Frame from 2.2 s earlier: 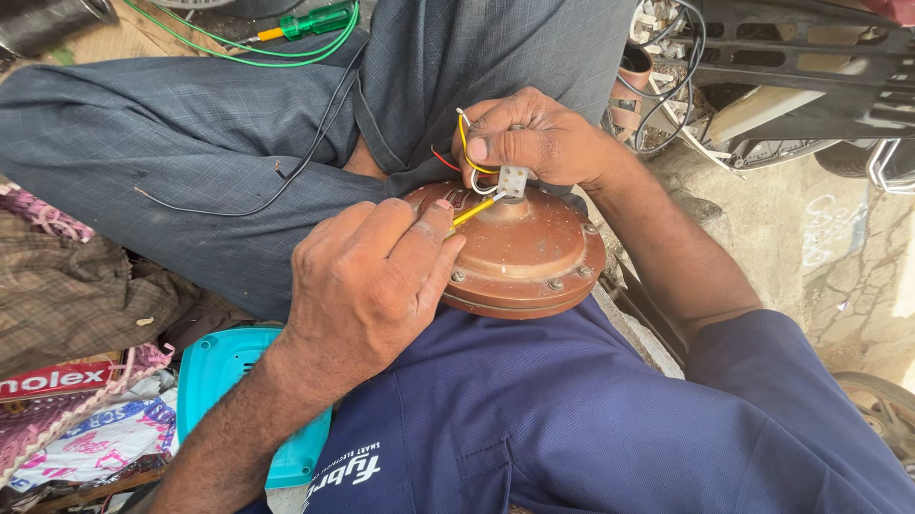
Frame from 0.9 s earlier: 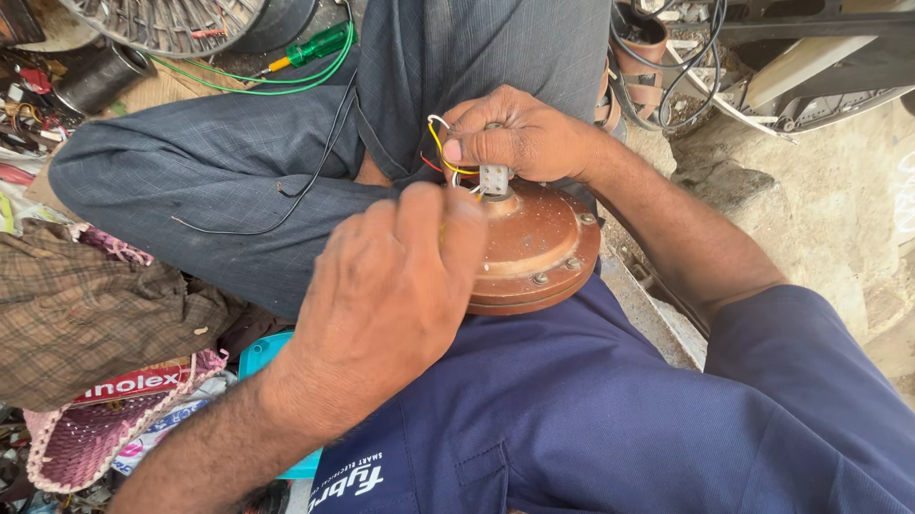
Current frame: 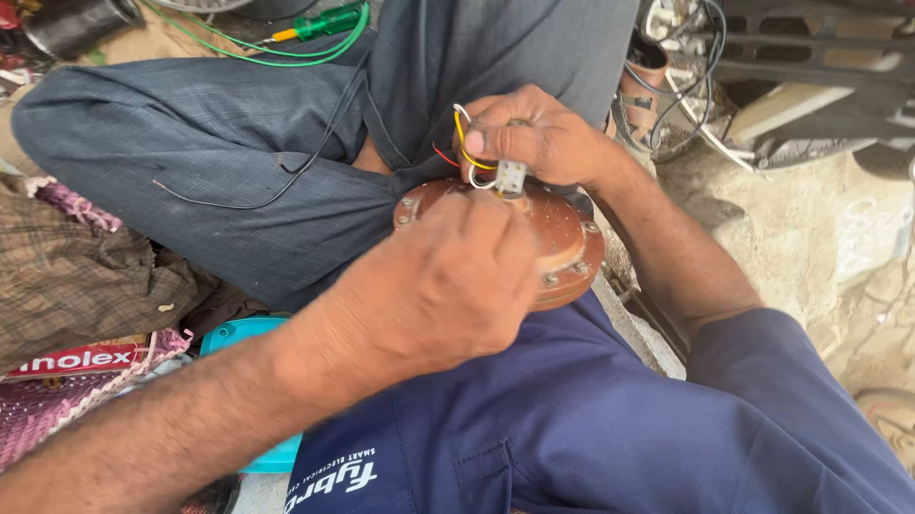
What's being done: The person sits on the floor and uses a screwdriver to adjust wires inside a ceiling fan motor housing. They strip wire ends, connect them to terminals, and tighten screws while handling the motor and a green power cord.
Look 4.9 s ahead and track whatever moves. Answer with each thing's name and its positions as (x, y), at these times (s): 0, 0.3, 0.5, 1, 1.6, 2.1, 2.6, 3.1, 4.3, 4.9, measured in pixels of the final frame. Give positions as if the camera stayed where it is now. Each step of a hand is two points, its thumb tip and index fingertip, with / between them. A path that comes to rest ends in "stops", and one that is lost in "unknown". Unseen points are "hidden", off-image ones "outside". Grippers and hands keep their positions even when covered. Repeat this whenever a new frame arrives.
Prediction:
brown ceiling fan motor housing with wires: (536, 243) (538, 243) (541, 246) (528, 240) (522, 253) (524, 254) (509, 271) (503, 260) (523, 266) (526, 265)
yellow screwdriver: hidden (492, 193) (495, 194) (486, 216) (476, 242) (478, 258) (481, 273) (426, 166) (486, 190) (499, 193)
left hand: (504, 264)/(500, 232) (478, 249)/(463, 238) (490, 252)/(481, 233) (477, 255)/(456, 242) (465, 302)/(463, 270) (474, 295)/(471, 266) (445, 335)/(429, 318) (479, 165)/(460, 120) (501, 196)/(492, 187) (507, 197)/(499, 195)
right hand: (469, 147)/(468, 173) (470, 144)/(469, 170) (472, 143)/(472, 170) (469, 140)/(472, 167) (470, 167)/(483, 185) (472, 170)/(481, 189) (480, 197)/(485, 210) (496, 173)/(484, 159) (531, 224)/(510, 155) (541, 222)/(520, 156)

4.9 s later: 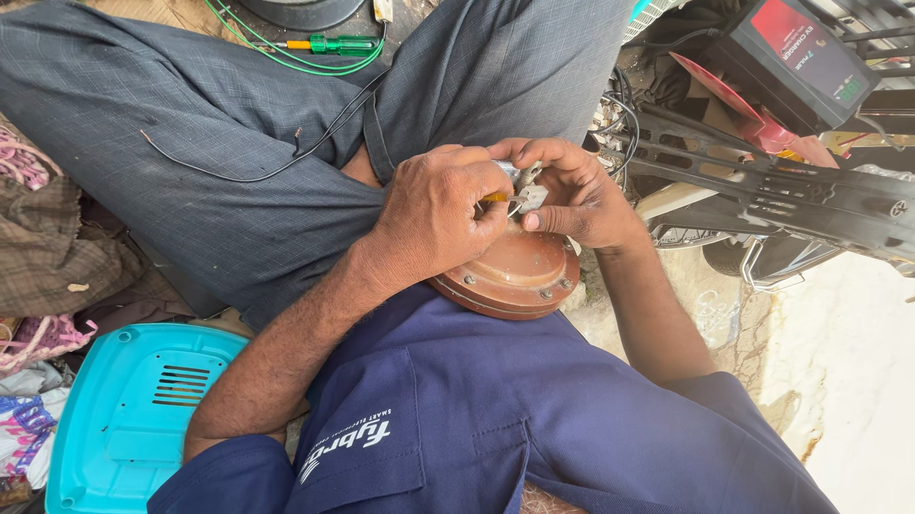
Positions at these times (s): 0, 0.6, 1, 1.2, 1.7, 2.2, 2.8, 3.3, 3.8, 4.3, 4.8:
brown ceiling fan motor housing with wires: (510, 258) (497, 253) (495, 255) (498, 256) (514, 267) (524, 276) (521, 271) (520, 271) (499, 259) stops
yellow screwdriver: (493, 197) (469, 208) (482, 227) (483, 225) (500, 214) (502, 211) (503, 206) (506, 194) (508, 182) (510, 205) (515, 202)
left hand: (499, 202)/(494, 198) (438, 235)/(466, 182) (461, 259)/(468, 226) (469, 256)/(476, 225) (491, 249)/(476, 252) (491, 241)/(483, 234) (487, 240)/(482, 221) (491, 237)/(484, 222) (500, 187)/(516, 160) (485, 206)/(489, 193) (493, 200)/(495, 193)
right hand: (525, 225)/(521, 165) (506, 223)/(507, 158) (495, 217)/(507, 156) (495, 216)/(508, 154) (494, 217)/(509, 154) (500, 212)/(510, 154) (498, 213)/(508, 155) (494, 214)/(509, 155) (513, 223)/(512, 157) stops

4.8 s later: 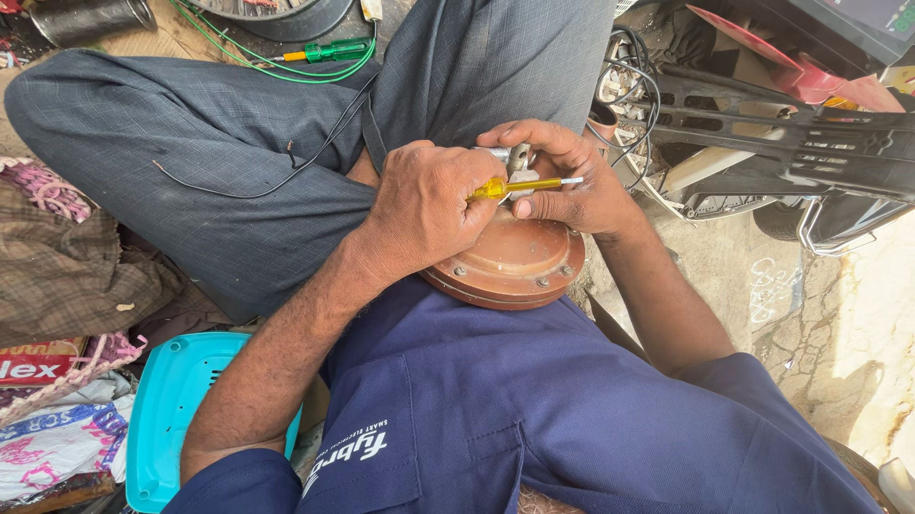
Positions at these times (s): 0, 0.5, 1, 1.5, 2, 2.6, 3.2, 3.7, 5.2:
brown ceiling fan motor housing with wires: (505, 247) (503, 245) (498, 244) (500, 241) (511, 245) (509, 244) (542, 252) (522, 246) (534, 251)
yellow screwdriver: (515, 187) (509, 186) (476, 220) (479, 215) (491, 209) (487, 213) (502, 199) (494, 201) (502, 193)
left hand: (492, 188)/(493, 181) (491, 184)/(496, 174) (459, 261)/(456, 227) (466, 251)/(458, 220) (471, 252)/(477, 217) (483, 250)/(463, 239) (493, 246)/(498, 206) (490, 237)/(482, 205) (500, 244)/(506, 216)
right hand: (515, 211)/(506, 146) (511, 227)/(463, 159) (501, 225)/(471, 169) (499, 221)/(469, 169) (495, 219)/(471, 170) (494, 220)/(470, 171) (504, 217)/(472, 167) stops

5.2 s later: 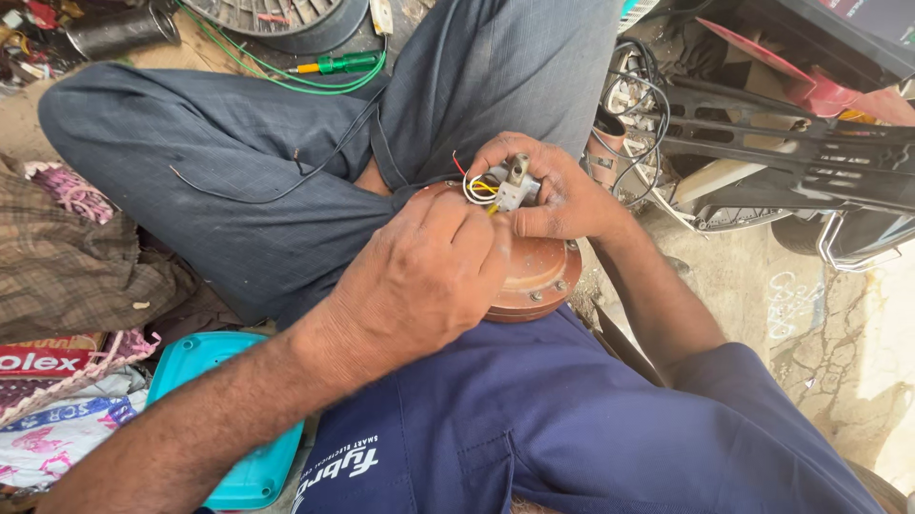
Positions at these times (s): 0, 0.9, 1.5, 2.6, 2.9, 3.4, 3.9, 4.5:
brown ceiling fan motor housing with wires: (529, 266) (508, 260) (506, 262) (497, 258) (485, 248) (503, 257) (483, 247) (484, 253)
yellow screwdriver: (492, 210) (482, 214) (477, 212) (471, 218) (382, 171) (489, 212) (374, 186) (429, 177)
left hand: (489, 260)/(495, 232) (469, 246)/(454, 232) (462, 238)/(448, 227) (475, 216)/(482, 195) (416, 178)/(409, 161) (479, 218)/(481, 192) (412, 178)/(405, 169) (447, 185)/(441, 187)
right hand: (498, 229)/(476, 180) (492, 229)/(479, 180) (488, 226)/(478, 178) (507, 235)/(485, 178) (518, 226)/(499, 155) (530, 209)/(519, 154) (518, 209)/(507, 162) (491, 186)/(484, 163)

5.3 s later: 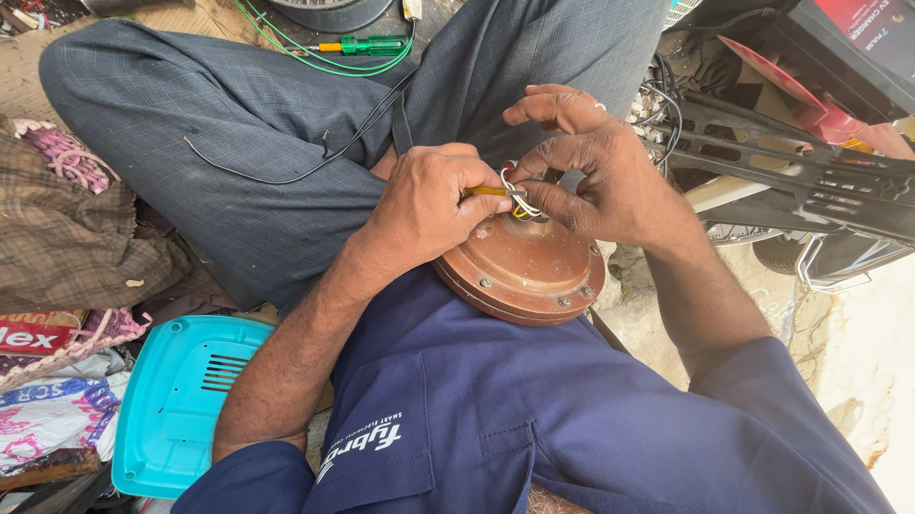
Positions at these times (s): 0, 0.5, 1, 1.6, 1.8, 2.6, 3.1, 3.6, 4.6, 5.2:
brown ceiling fan motor housing with wires: (519, 257) (526, 256) (529, 255) (529, 257) (528, 259) (531, 262) (533, 264) (526, 251) (531, 264) (551, 280)
yellow screwdriver: (488, 191) (507, 182) (520, 174) (524, 173) (524, 179) (511, 191) (519, 191) (491, 141) (526, 214) (527, 208)
left hand: (507, 201)/(500, 189) (540, 182)/(540, 166) (542, 178)/(536, 174) (540, 174)/(543, 170) (541, 179)/(540, 174) (520, 197)/(519, 190) (527, 198)/(522, 190) (485, 188)/(502, 142) (510, 246)/(506, 226) (520, 239)/(510, 224)
right hand: (523, 197)/(518, 177) (557, 184)/(556, 173) (564, 176)/(564, 158) (584, 172)/(590, 156) (558, 189)/(562, 169) (550, 230)/(545, 157) (552, 231)/(547, 161) (537, 225)/(544, 157) (523, 220)/(543, 157) (525, 217)/(548, 154)

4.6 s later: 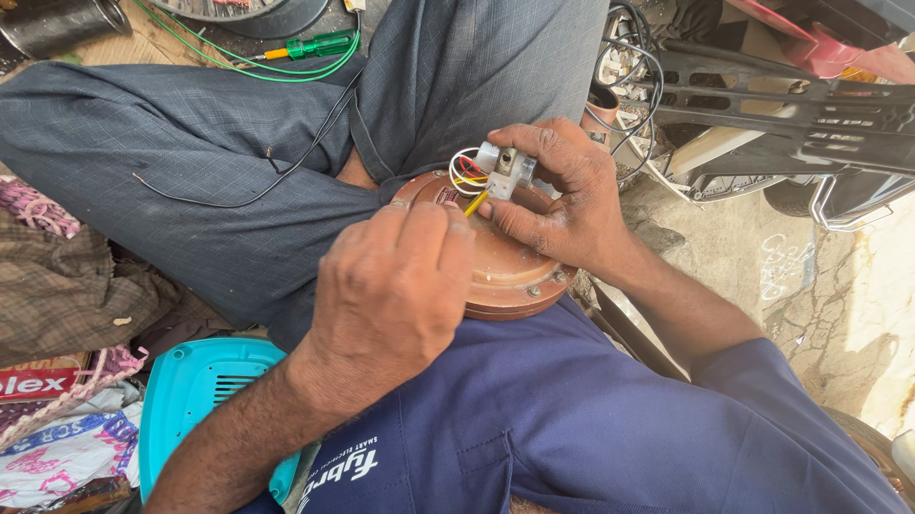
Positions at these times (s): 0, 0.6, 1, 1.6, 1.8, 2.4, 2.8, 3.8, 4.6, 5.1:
brown ceiling fan motor housing with wires: (499, 253) (521, 267) (513, 261) (492, 246) (494, 252) (496, 255) (496, 267) (502, 254) stops
yellow screwdriver: (473, 206) (476, 199) (477, 194) (463, 137) (480, 152) (486, 164) (500, 185) (492, 175) (496, 168) (510, 169)
left hand: (461, 242)/(454, 221) (472, 232)/(460, 218) (469, 227)/(447, 217) (459, 163)/(433, 148) (480, 168)/(469, 156) (486, 182)/(475, 172) (503, 191)/(488, 183) (502, 190)/(488, 175) (485, 183)/(468, 183) (492, 186)/(475, 180)
right hand: (485, 207)/(495, 139) (487, 204)/(500, 135) (480, 208)/(500, 133) (492, 213)/(497, 142) (509, 212)/(496, 138) (513, 191)/(516, 179) (514, 180)/(527, 170) (519, 198)/(516, 187) (522, 205)/(504, 138) (525, 207)/(509, 139)

